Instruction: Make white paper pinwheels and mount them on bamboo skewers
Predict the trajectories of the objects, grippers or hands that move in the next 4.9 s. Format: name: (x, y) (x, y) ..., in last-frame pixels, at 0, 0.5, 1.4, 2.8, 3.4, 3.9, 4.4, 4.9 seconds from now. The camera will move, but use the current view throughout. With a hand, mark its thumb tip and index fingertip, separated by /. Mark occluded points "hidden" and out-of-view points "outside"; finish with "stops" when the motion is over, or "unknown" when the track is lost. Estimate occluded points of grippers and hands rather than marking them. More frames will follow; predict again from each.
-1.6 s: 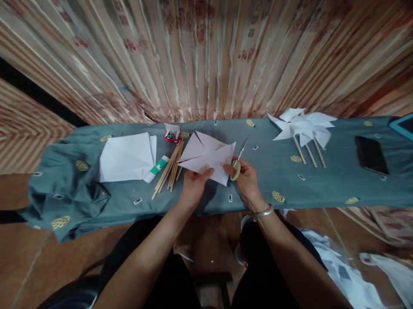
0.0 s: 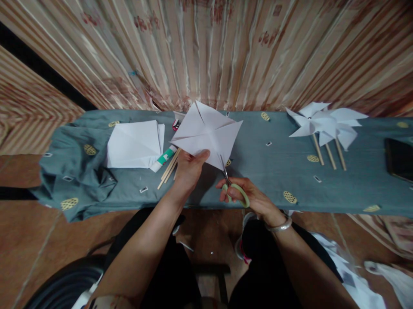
white paper square with diagonal slits: (208, 135) (209, 134) (207, 134) (213, 138) (216, 139) stops
left hand: (211, 149)/(204, 135) (213, 151)/(207, 140) (210, 151)/(205, 145) (215, 155)/(210, 149) (216, 157)/(212, 151) (217, 158)/(213, 154) stops

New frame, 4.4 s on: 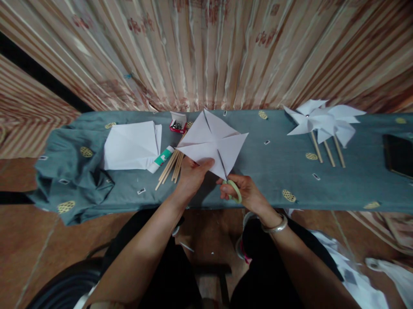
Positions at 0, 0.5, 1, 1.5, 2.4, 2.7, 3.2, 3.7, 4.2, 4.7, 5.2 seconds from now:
left hand: (215, 159)/(212, 156) (216, 160)/(212, 154) (216, 160)/(210, 154) (216, 161)/(210, 156) (213, 157)/(209, 148) (214, 157)/(209, 149) (217, 160)/(213, 155) stops

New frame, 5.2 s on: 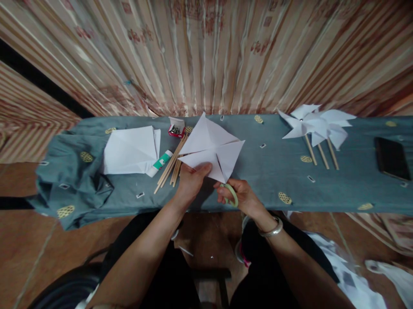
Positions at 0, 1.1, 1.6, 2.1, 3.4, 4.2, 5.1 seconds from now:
white paper square with diagonal slits: (212, 148) (203, 144) (217, 160) (222, 169) stops
green-handled scissors: (225, 184) (232, 198) (270, 168) (271, 165) (274, 168) stops
green and white glue stick: (160, 163) (160, 163) (160, 163) (160, 163) (161, 159) (206, 164) (203, 163)
white glue stick cap: (152, 172) (152, 172) (152, 172) (152, 172) hidden (209, 181) (223, 172)
left hand: (212, 164)/(209, 159) (206, 157)/(200, 149) (222, 173)/(216, 165) (225, 187)/(216, 181) (162, 166)/(163, 158) (211, 171)/(212, 166) (209, 165)/(205, 159)
right hand: (214, 190)/(217, 192) (222, 209)/(222, 205) (275, 177)/(279, 170) (264, 172)/(262, 166) (232, 170)/(229, 165) (210, 183)/(208, 177) (223, 174)/(222, 169)

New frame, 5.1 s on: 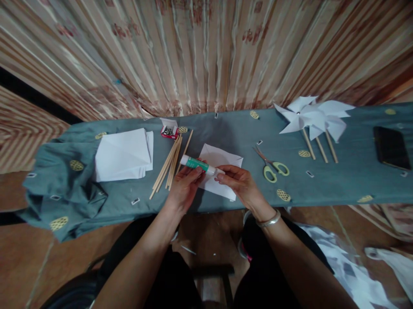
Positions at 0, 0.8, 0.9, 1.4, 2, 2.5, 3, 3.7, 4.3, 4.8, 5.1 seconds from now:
green and white glue stick: (197, 166) (203, 170) (206, 172) (225, 189) (232, 157) (228, 159) (225, 160) (221, 161) (221, 163) (223, 165) (224, 165)
white glue stick cap: (218, 174) (245, 151) (246, 151) (246, 154) stops
left hand: (204, 167)/(199, 161) (207, 168)/(208, 167) (212, 171)/(212, 169) (233, 192)/(234, 187) (228, 199)/(230, 182) stops
right hand: (218, 177)/(218, 170) (244, 155)/(243, 148) (244, 153)/(243, 145) (226, 182)/(220, 182) (232, 156)/(232, 154) (224, 161)/(226, 156) (220, 165)/(222, 158) (217, 166)/(218, 160) (216, 168)/(217, 162) (219, 170)/(219, 164) (220, 171)/(220, 163)

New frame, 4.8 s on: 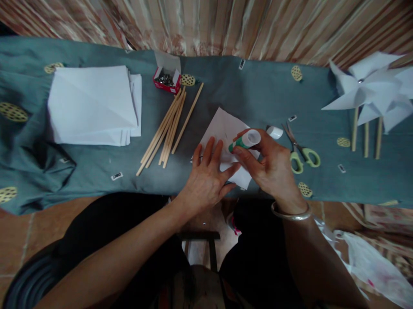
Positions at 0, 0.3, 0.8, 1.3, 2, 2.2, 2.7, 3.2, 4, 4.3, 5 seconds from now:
green and white glue stick: (243, 142) (245, 143) (248, 142) (249, 140) (250, 135) (249, 135) (244, 137) (300, 123) (331, 120) (343, 117) (280, 142)
white glue stick cap: (276, 132) (276, 132) (276, 132) (276, 132) (276, 132) (276, 132) (276, 132) (277, 133) (278, 134) (281, 128) (233, 126)
right hand: (235, 150)/(236, 140) (238, 150)/(238, 140) (240, 149)/(241, 140) (241, 147)/(242, 138) (242, 142)/(245, 132) (240, 140)/(243, 131) (239, 139)/(239, 133) (321, 116)/(313, 119) (358, 114)/(343, 119) (369, 112)/(359, 117) (304, 132)/(284, 128)

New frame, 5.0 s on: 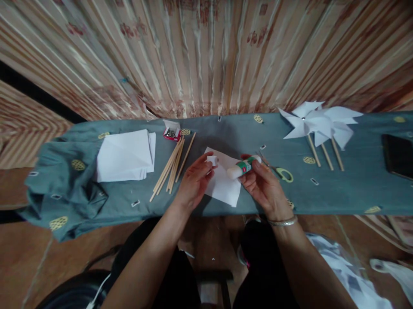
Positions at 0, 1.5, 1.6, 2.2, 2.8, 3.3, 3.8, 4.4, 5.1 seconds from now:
green and white glue stick: (244, 167) (213, 180) (210, 181) (149, 161) (155, 170) stops
white glue stick cap: (212, 160) (198, 176) (196, 178) (136, 165) (148, 180) stops
left hand: (213, 162)/(212, 154) (207, 181)/(204, 170) (206, 183)/(203, 173) (147, 164)/(138, 157) (194, 194)/(199, 182) (215, 198)/(219, 193) (214, 196)/(218, 193) (214, 195)/(218, 193) (215, 198)/(221, 189)
right hand: (253, 161)/(246, 158) (218, 181)/(218, 175) (215, 183)/(215, 177) (226, 177)/(224, 170) (236, 182)/(229, 176) (238, 185)/(226, 180) (230, 191)/(229, 189) (231, 187)/(227, 183) (224, 182)/(224, 183)

